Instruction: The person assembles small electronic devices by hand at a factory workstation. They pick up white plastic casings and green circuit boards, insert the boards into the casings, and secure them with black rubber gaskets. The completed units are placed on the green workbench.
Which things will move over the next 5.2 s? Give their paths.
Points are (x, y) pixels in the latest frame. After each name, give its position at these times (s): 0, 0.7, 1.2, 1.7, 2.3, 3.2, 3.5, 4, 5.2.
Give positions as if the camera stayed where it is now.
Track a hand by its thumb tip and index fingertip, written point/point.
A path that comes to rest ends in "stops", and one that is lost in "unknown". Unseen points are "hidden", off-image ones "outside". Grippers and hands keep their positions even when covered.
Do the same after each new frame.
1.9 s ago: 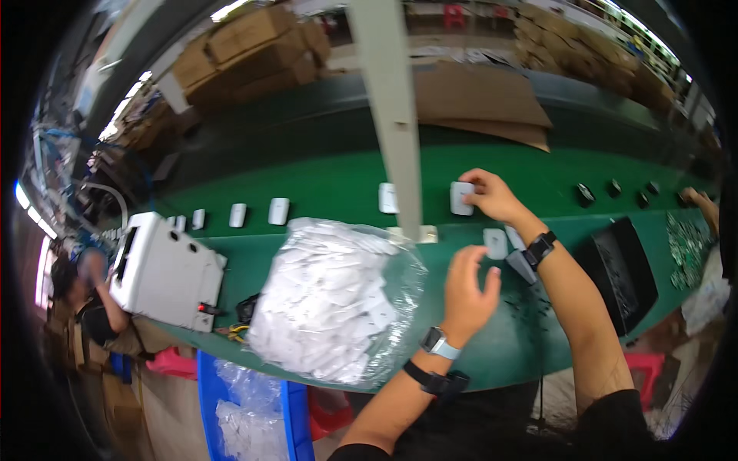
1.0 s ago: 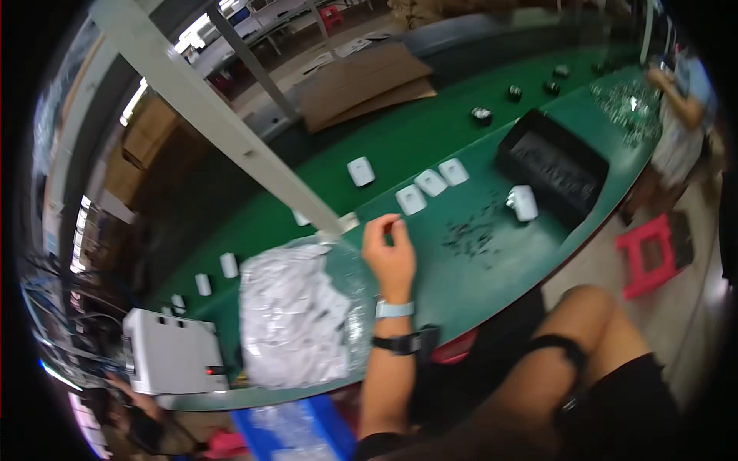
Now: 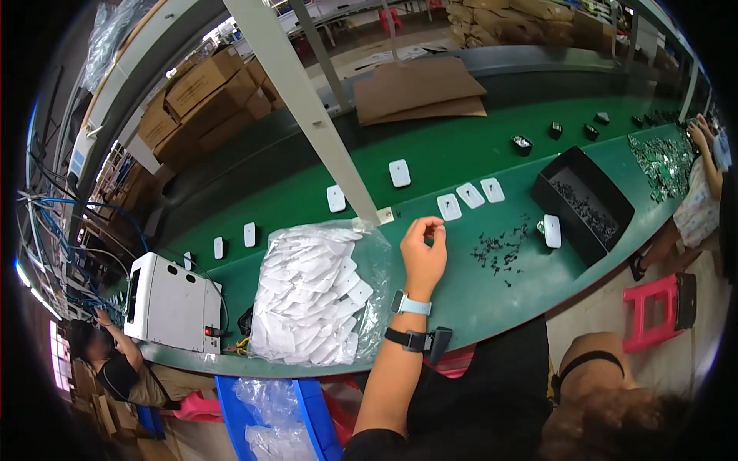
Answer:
white plastic cover: hidden hidden hidden hidden hidden (453, 223) (460, 225) (461, 226) (433, 215)
black casing with circuit board: (521, 145) (521, 145) (521, 145) (521, 145) (521, 145) (521, 145) (521, 145) (521, 145) (458, 155)
small black pin: hidden hidden hidden hidden hidden (468, 217) (464, 219) (463, 224) (434, 212)
left hand: (441, 227)/(442, 224) (451, 234)/(450, 230) (447, 232)/(447, 229) (400, 259)/(397, 254) (344, 281)/(340, 277) (454, 230)/(450, 215) (462, 236)/(459, 219) (460, 235)/(460, 221) (426, 218)/(435, 214)

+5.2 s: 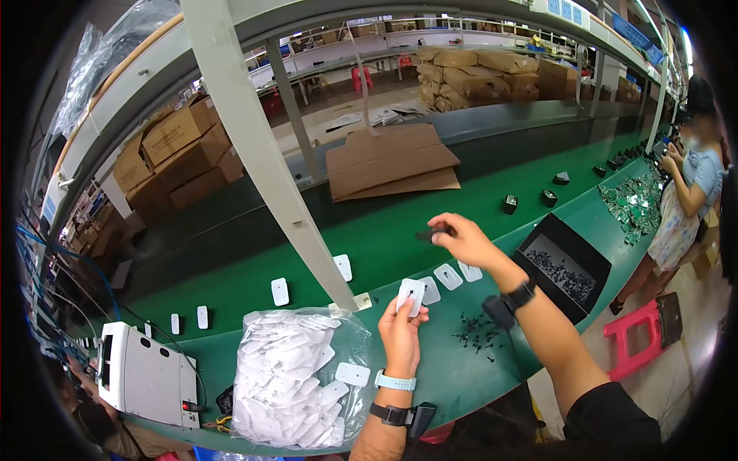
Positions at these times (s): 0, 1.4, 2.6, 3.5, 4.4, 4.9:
white plastic cover: (411, 296) (427, 298) (422, 303) (404, 276) (413, 243) (403, 249)
black casing with circuit board: (434, 233) (449, 291) (439, 295) (416, 280) hidden hidden
left hand: (404, 300)/(412, 294) (434, 315)/(424, 294) (417, 309)/(415, 297) (400, 299)/(394, 293) (420, 311)/(417, 306) (493, 365)/(497, 352)
right hand: (436, 240)/(433, 225) (442, 294)/(439, 279) (433, 304)/(428, 286) (405, 281)/(398, 261) (422, 246)/(418, 229) (449, 287)/(447, 284)

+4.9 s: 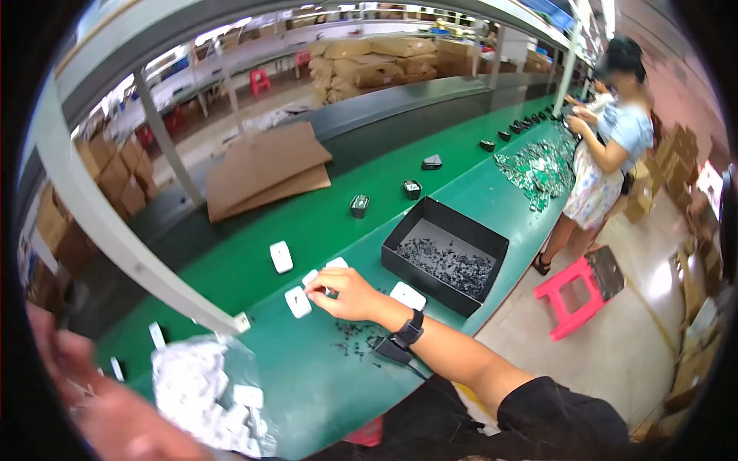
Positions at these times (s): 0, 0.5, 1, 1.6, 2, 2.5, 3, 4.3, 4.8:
white plastic cover: (248, 396) (248, 396) (248, 396) (251, 383) (271, 340) (293, 328) (296, 334) stops
small black pin: hidden hidden hidden hidden hidden hidden (315, 325) (305, 336) (303, 334)
right hand: (314, 296)/(312, 293) (313, 303)/(310, 300) (309, 295)/(307, 291) (341, 315)/(339, 314) (346, 315)/(348, 312) (335, 315)/(337, 312) (327, 328)/(325, 325) (312, 336)/(309, 330) (314, 327)/(307, 296)

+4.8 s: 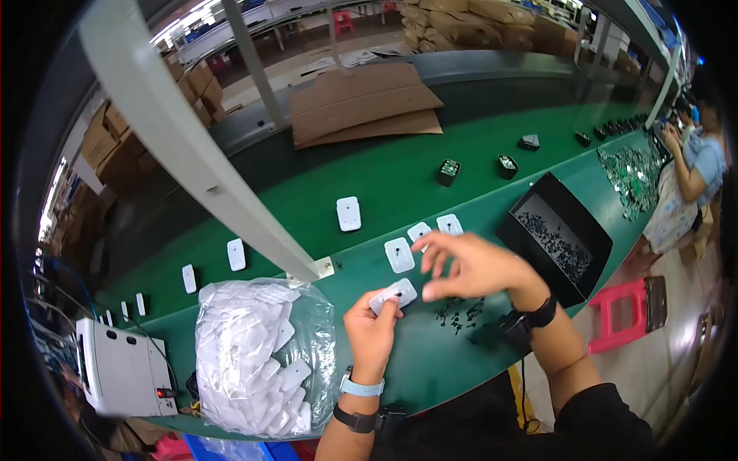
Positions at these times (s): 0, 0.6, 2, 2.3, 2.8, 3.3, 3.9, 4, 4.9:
white plastic cover: (393, 296) (380, 282) (392, 282) (392, 291) (394, 293) (388, 264) (371, 203) stops
black casing with circuit board: (447, 172) (419, 208) (409, 280) (407, 286) (410, 289) (400, 266) hidden hidden hidden
white plastic cover: (294, 375) (294, 375) (294, 375) (294, 375) (294, 375) (294, 375) (294, 375) (294, 375) (355, 326)
small black pin: (399, 294) (383, 277) hidden hidden hidden hidden hidden hidden hidden
left hand: (393, 296)/(395, 291) (373, 284)/(383, 270) (396, 308)/(388, 285) (405, 313)/(390, 287) (407, 316)/(391, 293) (396, 292)/(371, 276) (393, 295)/(387, 285) (388, 296)/(384, 287) (295, 369)/(294, 366)
right hand: (423, 290)/(417, 252) (412, 219)/(430, 203) (413, 293)/(406, 270) (414, 302)/(409, 277) (416, 303)/(409, 283) (391, 271)/(389, 242) (391, 185)/(389, 168) (407, 238)/(402, 231) (435, 303)/(441, 299)

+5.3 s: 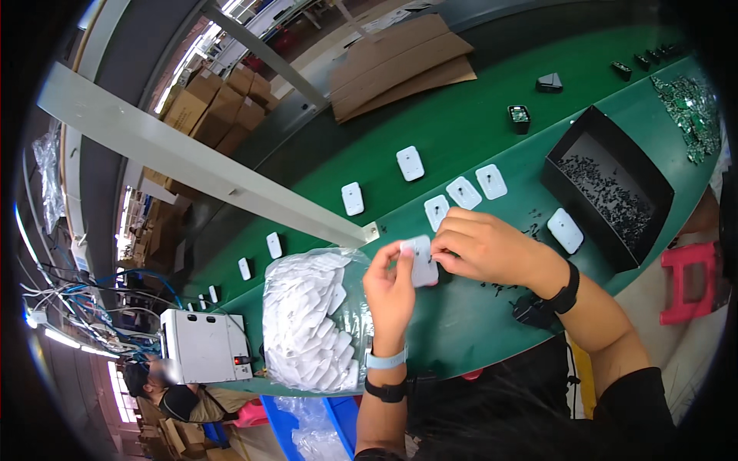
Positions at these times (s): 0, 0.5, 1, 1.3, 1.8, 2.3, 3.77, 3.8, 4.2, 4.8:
white plastic cover: (420, 260) (437, 236) (439, 246) (436, 247) (412, 233) (410, 229) (420, 231) (419, 231) (418, 157) (403, 164)
black casing with circuit board: (519, 119) (519, 119) (519, 119) (519, 119) (481, 157) (426, 211) (430, 221) (429, 223) hidden hidden
small black pin: (430, 256) (440, 234) (441, 243) (440, 246) (416, 226) (415, 222) hidden hidden hidden hidden
left hand: (407, 249)/(411, 243) (442, 253)/(432, 229) (436, 256)/(436, 237) (440, 249)/(440, 238) (413, 233)/(419, 223) (397, 232)/(416, 220) (436, 248)/(417, 228) (436, 249)/(414, 228) (431, 239)/(420, 231) (432, 242)/(425, 236)
right hand: (445, 256)/(444, 252) (450, 235)/(452, 229) (447, 239)/(444, 220) (443, 247)/(440, 229) (497, 126)/(497, 108) (449, 204)/(440, 184) (433, 234)/(437, 215) (430, 237)/(434, 216) (425, 153)/(423, 140) (458, 161)/(460, 158)

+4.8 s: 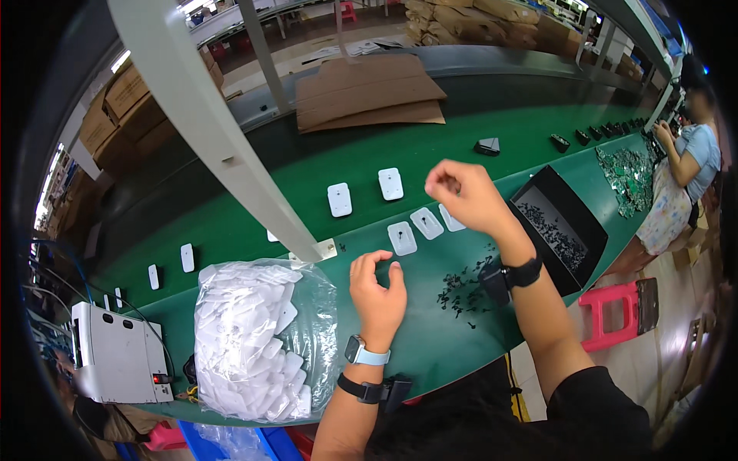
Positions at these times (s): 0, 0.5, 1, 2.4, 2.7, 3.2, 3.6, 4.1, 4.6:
white plastic cover: hidden hidden hidden (374, 256) (381, 259) (387, 256) (396, 271) (401, 282) (402, 286)
small black pin: hidden hidden hidden (412, 262) (411, 261) (409, 264) (407, 267) (406, 276) (407, 282)
left hand: (393, 265)/(388, 258) (377, 265)/(373, 262) (298, 332)/(289, 321) (372, 262)/(360, 242) (381, 274)/(381, 271) (388, 276)/(383, 262) (390, 283)/(382, 254) (390, 291)/(393, 258) (392, 293)/(398, 265)
right hand: (433, 191)/(433, 189) (458, 267)/(457, 266) (465, 270)/(463, 265) (420, 262)/(419, 261) (418, 262)/(418, 258) (420, 268)/(416, 261) (423, 270)/(419, 268) (426, 281)/(419, 281) (422, 285)/(416, 283)

